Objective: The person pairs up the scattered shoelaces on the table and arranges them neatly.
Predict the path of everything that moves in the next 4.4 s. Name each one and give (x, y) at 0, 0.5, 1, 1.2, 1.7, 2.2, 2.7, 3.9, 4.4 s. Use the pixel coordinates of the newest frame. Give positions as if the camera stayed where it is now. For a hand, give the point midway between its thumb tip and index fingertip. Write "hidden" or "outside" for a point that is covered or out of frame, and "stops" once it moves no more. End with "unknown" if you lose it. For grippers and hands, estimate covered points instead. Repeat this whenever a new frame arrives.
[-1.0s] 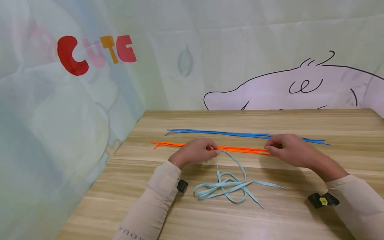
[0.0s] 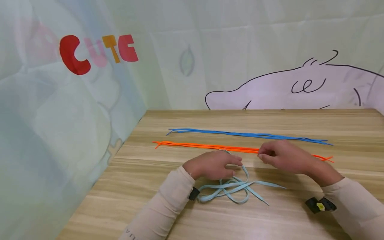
light blue shoelace: (223, 191) (224, 192) (227, 195) (231, 196) (235, 201) (235, 201) (235, 201) (223, 186) (239, 177)
light blue shoelace: (236, 189) (237, 190) (240, 193) (241, 198) (245, 203) (250, 205) stops
left hand: (231, 168) (230, 172) (236, 181) (240, 185) (247, 193) (238, 176) (235, 172) (220, 148) (215, 143)
right hand: (250, 158) (247, 160) (244, 167) (241, 171) (242, 178) (243, 182) (242, 176) (246, 155) (247, 154)

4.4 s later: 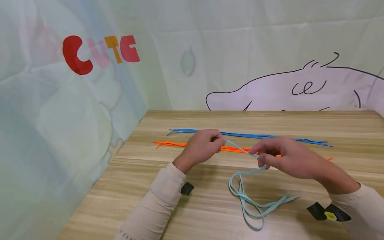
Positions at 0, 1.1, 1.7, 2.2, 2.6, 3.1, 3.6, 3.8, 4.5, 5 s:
light blue shoelace: (239, 177) (265, 169) (284, 157) (297, 145) (296, 128) (289, 126) (281, 123) (274, 123) (262, 122) (259, 124)
left hand: (215, 143) (207, 139) (204, 139) (202, 138) (201, 137) (199, 135) (193, 131) (191, 131) (186, 128) (179, 130)
right hand: (247, 155) (263, 140) (268, 135) (276, 130) (280, 126) (282, 123) (286, 118) (288, 117) (291, 116) (295, 117)

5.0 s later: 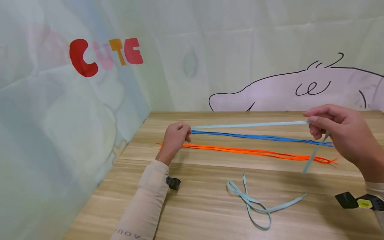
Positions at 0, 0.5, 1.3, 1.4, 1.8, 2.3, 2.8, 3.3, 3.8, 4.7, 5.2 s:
light blue shoelace: (263, 125) (262, 133) (255, 142) (255, 142) (254, 148) (252, 154) (251, 161) stops
left hand: (183, 131) (179, 137) (174, 144) (174, 144) (173, 146) (170, 149) (168, 151) (167, 149) (166, 148) (172, 143) (183, 145)
right hand: (299, 118) (312, 127) (313, 134) (312, 135) (310, 142) (312, 154) (319, 163) (322, 166) (321, 165) (301, 159) (283, 168)

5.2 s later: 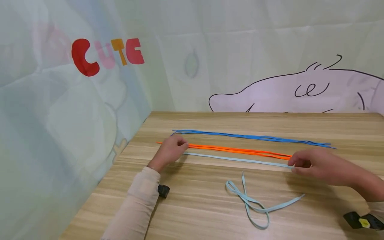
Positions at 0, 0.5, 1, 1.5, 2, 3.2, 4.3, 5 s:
light blue shoelace: (251, 203) (251, 203) (251, 203) (251, 203) (252, 203) (247, 191) (244, 174) (244, 168)
left hand: (182, 145) (201, 154) (226, 166) (235, 175) (234, 182) (217, 169) (210, 153) (195, 144)
right hand: (281, 168) (269, 177) (262, 187) (257, 194) (254, 202) (263, 198) (277, 176) (290, 160)

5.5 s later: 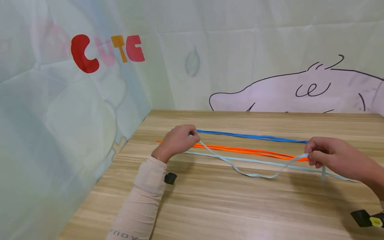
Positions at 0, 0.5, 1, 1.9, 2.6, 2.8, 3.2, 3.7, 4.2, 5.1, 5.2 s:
light blue shoelace: (252, 175) (255, 164) (255, 162) (251, 153) (250, 153) (249, 155) (248, 158) stops
left hand: (188, 139) (182, 136) (178, 138) (167, 141) (165, 148) stops
right hand: (300, 153) (303, 152) (307, 150) (307, 150) (308, 154) (308, 154) (308, 159) (307, 163) (306, 165) stops

